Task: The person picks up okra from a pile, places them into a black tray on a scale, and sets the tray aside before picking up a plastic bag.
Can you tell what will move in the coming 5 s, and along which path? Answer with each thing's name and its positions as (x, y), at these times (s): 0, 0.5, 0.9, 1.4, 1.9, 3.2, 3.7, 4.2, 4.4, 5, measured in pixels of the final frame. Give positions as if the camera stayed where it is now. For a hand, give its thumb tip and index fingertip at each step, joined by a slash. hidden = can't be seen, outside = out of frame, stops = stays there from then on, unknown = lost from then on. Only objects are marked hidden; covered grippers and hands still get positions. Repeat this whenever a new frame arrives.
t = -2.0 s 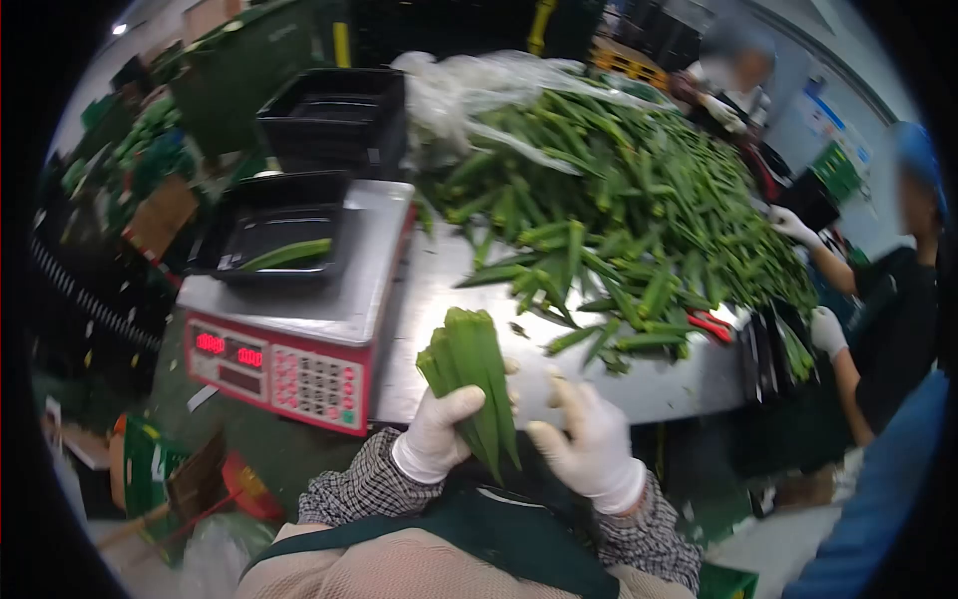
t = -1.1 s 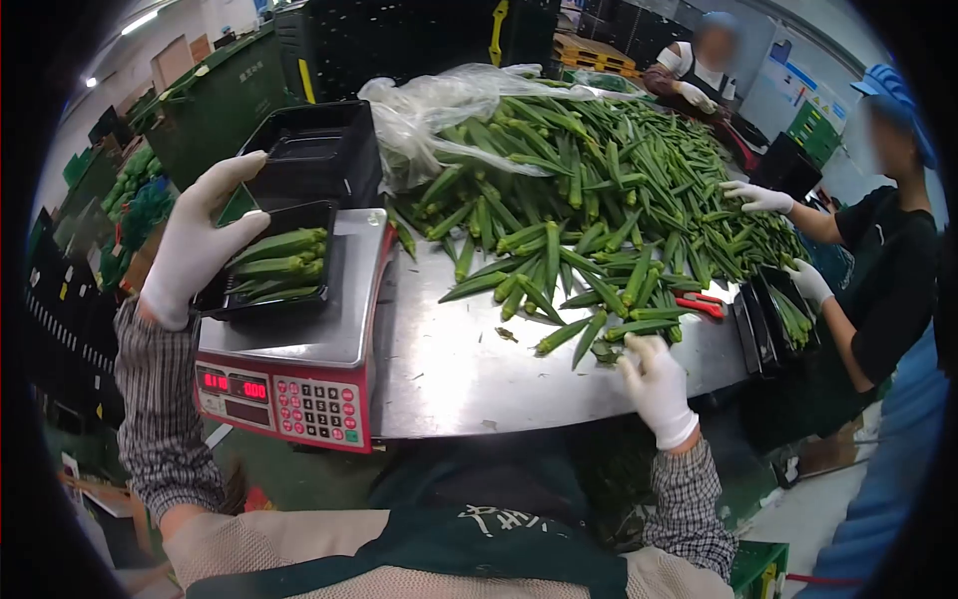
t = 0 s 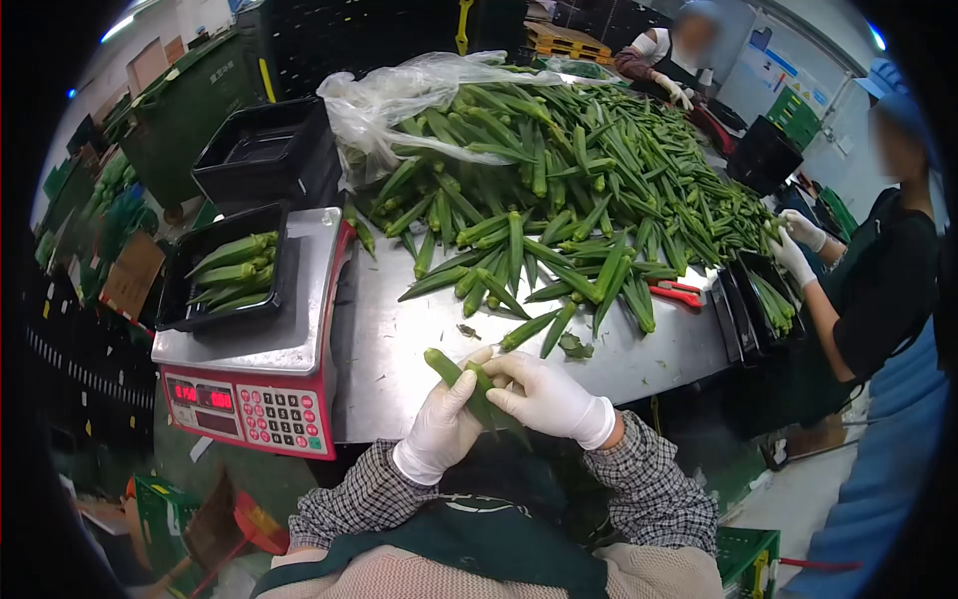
red utility knife: (675, 294) (675, 294) (675, 294) (646, 286) (554, 318) (395, 340) stops
pair of okra pods: (472, 389) (469, 369) (474, 367) (472, 367) (489, 395) (456, 396) (460, 379) (455, 378) (467, 373) (173, 237)
okra pod: hidden hidden hidden hidden hidden (605, 282) (606, 287) (580, 300) (494, 399) (202, 214)
left hand: (467, 370)/(491, 350) (472, 367)/(490, 357) (481, 377)/(496, 363) (483, 381)/(499, 365) (499, 421)/(520, 398) (461, 393)/(477, 371) (454, 377)/(480, 347) (449, 370)/(481, 351) (472, 387)/(494, 378) (181, 267)/(174, 225)
right hand: (493, 397)/(489, 372) (642, 275)/(661, 262) (560, 240)/(592, 222) (677, 300)/(670, 286) (575, 343)/(571, 322) (611, 317)/(597, 318) (652, 356)/(660, 339) (599, 339)/(591, 321) (535, 375)/(508, 363) (543, 367)/(530, 339)

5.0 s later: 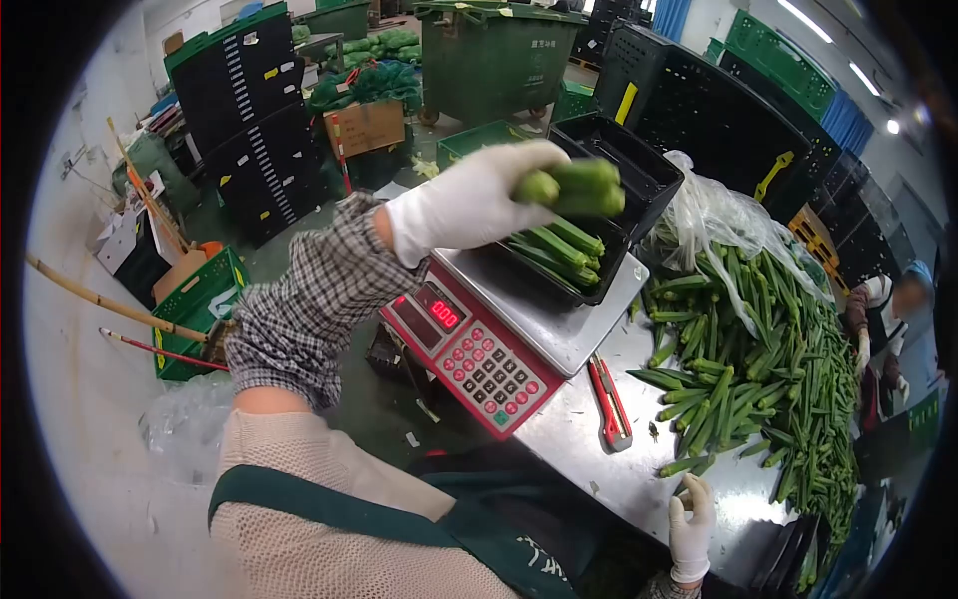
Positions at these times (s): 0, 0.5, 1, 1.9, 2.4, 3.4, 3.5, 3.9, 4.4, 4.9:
black plastic tray: (557, 258) (557, 258) (557, 258) (670, 395) (718, 526) (742, 545) (743, 546) (760, 540) stops
black plastic tray: (626, 165) (626, 165) (626, 165) (626, 165) (626, 165) (614, 152) (615, 143) (588, 264) (570, 265) (570, 265)
bunch of okra: (560, 252) (560, 252) (560, 252) (669, 407) (712, 535) (736, 549) (737, 551) (756, 545) stops
pair of okra pods: (561, 187) (551, 146) (523, 151) (522, 115) (595, 129) (573, 125) (574, 108) (506, 250) (547, 266) (557, 258)
okra pod: (593, 195) (556, 227) (556, 227) hidden hidden hidden hidden hidden hidden hidden
left hand: (546, 218)/(570, 179) (546, 167)/(553, 144) (509, 167)/(520, 150) (549, 141)/(554, 131) (615, 150)/(627, 138) (587, 146)/(601, 137) (589, 126)/(602, 116) (549, 290)/(578, 280) (566, 294)/(609, 267) (607, 550)/(626, 541)
right hand: (674, 504)/(685, 479) (681, 503)/(696, 479) (663, 447)/(673, 421) (701, 470)/(697, 471) (706, 589)/(705, 584) (719, 597)/(718, 594) (720, 598)/(718, 595) (730, 596)/(730, 588) (703, 550)/(718, 538) (688, 566)/(692, 562)

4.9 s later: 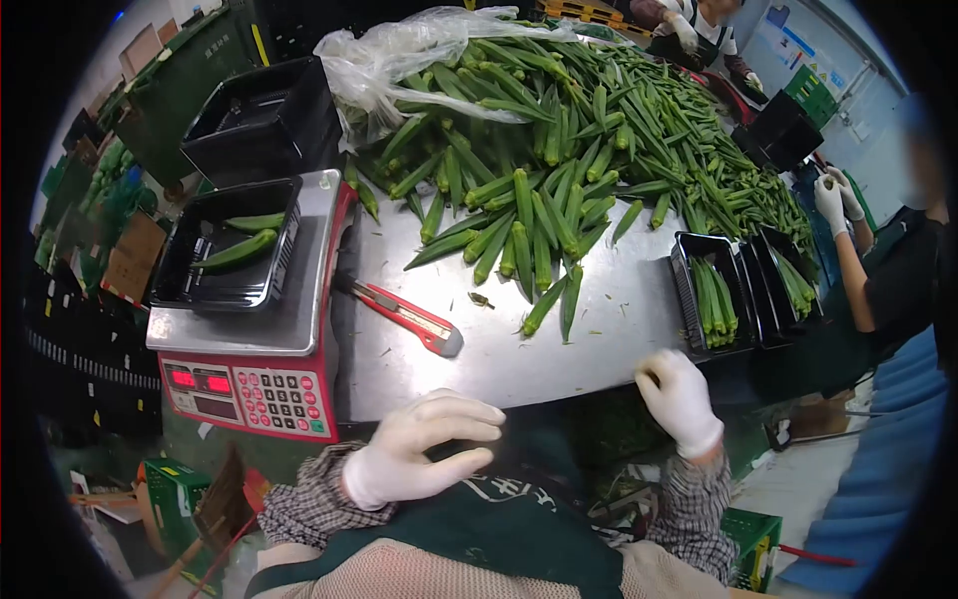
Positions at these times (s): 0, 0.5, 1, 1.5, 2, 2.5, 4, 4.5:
bunch of okra: hidden hidden (535, 353) (564, 331) (498, 336) (492, 340) (483, 340) (477, 343)
left hand: (483, 457)/(492, 436) (527, 365)/(540, 371) (491, 343)/(517, 360) (492, 345)/(517, 352) (500, 329)/(526, 320) (498, 326)/(531, 329) (502, 337)/(517, 315) (500, 334)/(515, 317)
right hand: (643, 379)/(644, 372) (579, 319)/(593, 319) (569, 394)/(580, 366) (584, 350)/(563, 354) (572, 319)/(574, 297) (626, 299)/(609, 294) (622, 235)/(613, 227) (547, 265)/(552, 238)

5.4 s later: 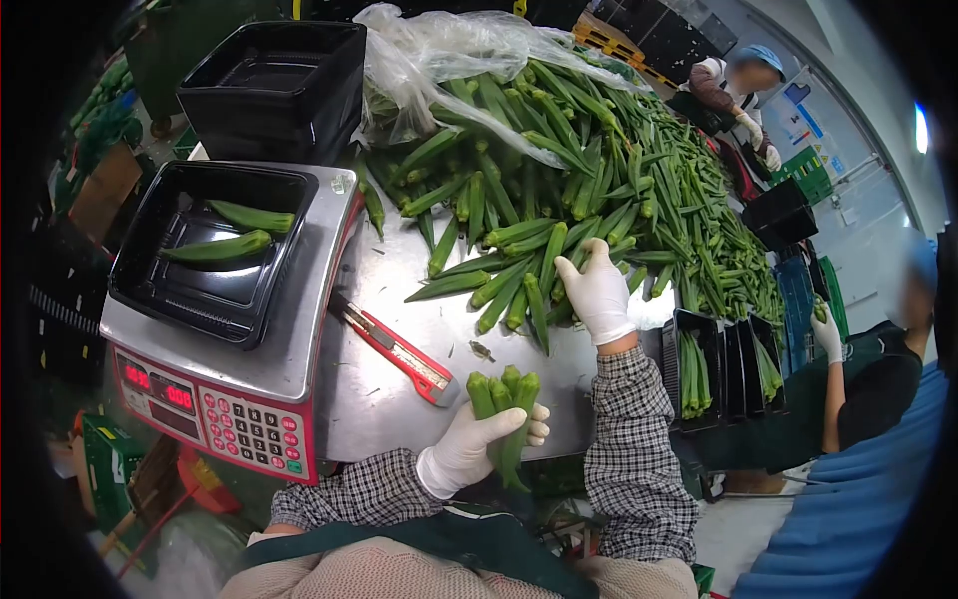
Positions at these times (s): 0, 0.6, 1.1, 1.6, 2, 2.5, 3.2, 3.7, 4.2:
okra pod: (537, 311) (537, 311) (536, 305) (579, 338) (617, 369) hidden hidden hidden hidden
okra pod: hidden hidden hidden hidden hidden hidden (560, 302) (575, 305) (592, 340)
right hand: (562, 262)/(589, 244) (561, 418)/(527, 407) (541, 326)/(552, 311) (554, 282)/(567, 284) (634, 389)/(632, 389) (627, 272)/(639, 247) (596, 298)/(587, 291) (612, 302)/(616, 288) (628, 374)/(607, 375)

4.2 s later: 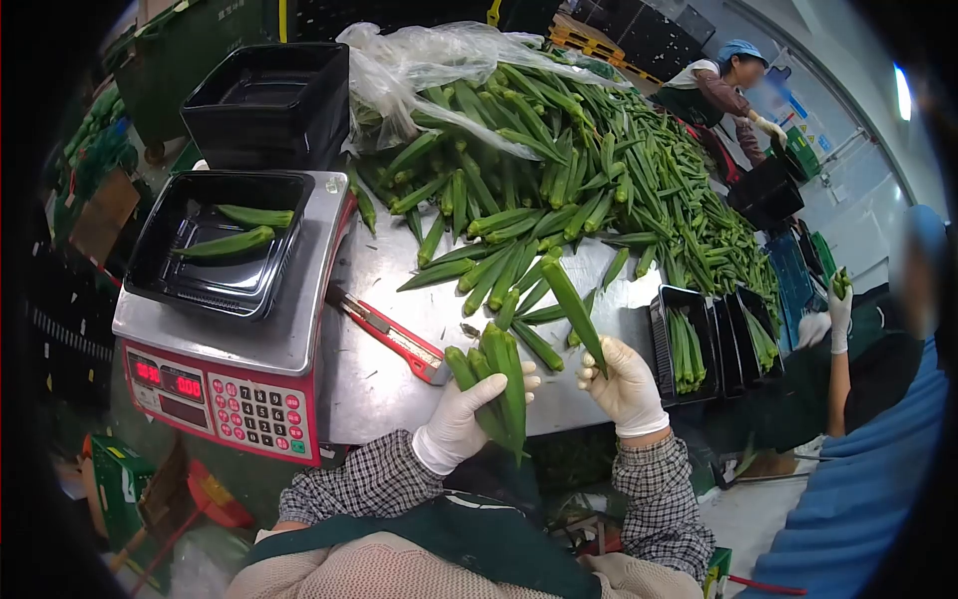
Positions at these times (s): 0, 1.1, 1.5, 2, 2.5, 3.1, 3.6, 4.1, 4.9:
bunch of okra: (494, 382) (489, 386) (487, 390) (217, 473) hidden (209, 221) (198, 248) (244, 241) (234, 255)
left hand: (502, 379)/(512, 355) (497, 380)/(514, 359) (490, 380)/(511, 359) (208, 519)/(239, 380) unknown
right hand: (610, 341)/(591, 344) (534, 284)/(534, 272) (669, 437)/(675, 409) (547, 408)/(543, 389) (265, 215)/(263, 200) (442, 226)/(434, 186) (655, 476)/(661, 462) (633, 432)/(636, 421) (582, 308)/(580, 296)

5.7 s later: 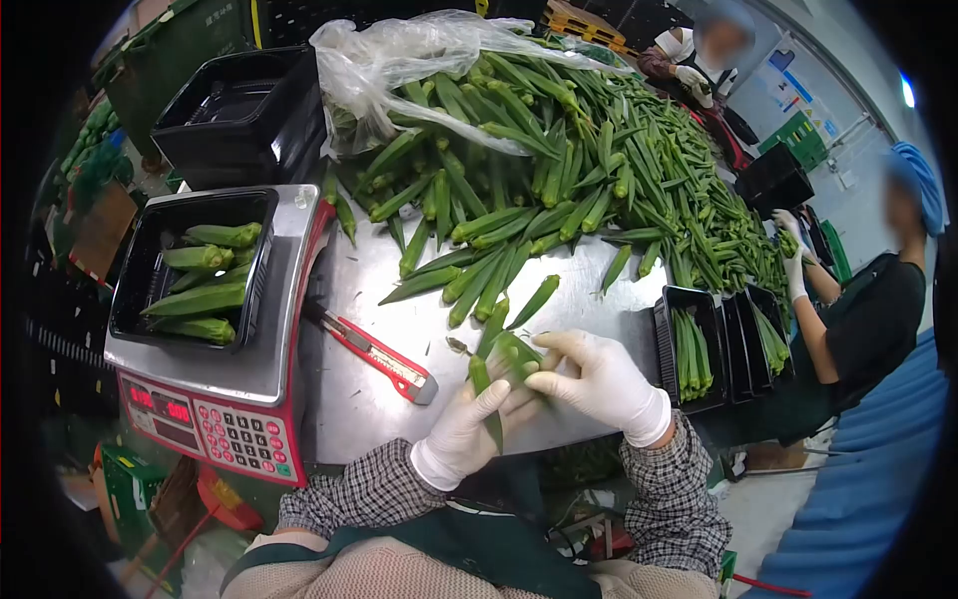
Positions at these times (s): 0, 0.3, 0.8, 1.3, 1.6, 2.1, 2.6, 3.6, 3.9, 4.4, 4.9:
bunch of okra: (498, 382) (490, 400) (491, 405) (497, 425) (509, 405) (499, 400) stops
okra pod: hidden hidden (630, 318) (586, 376) (589, 353) (603, 350) (585, 358) (546, 335) (534, 330) (549, 323) (557, 340)
left hand: (502, 381)/(519, 357) (500, 383)/(516, 370) (499, 382)/(524, 377) (493, 376)/(538, 390) (508, 394)/(534, 383) (510, 395)/(518, 376) (512, 389)/(529, 377) (503, 380)/(528, 370) (506, 386)/(523, 368) (507, 390)/(524, 377) (509, 391)/(527, 377)
right hand: (550, 358)/(553, 333) (566, 226)/(611, 199) (645, 327)/(612, 299) (590, 405)/(568, 367) (587, 369)/(572, 333) (594, 367)/(592, 335) (582, 371)/(580, 335) (560, 366)/(572, 311) (538, 388)/(538, 351) (562, 357)/(557, 334) (547, 404)/(543, 384)

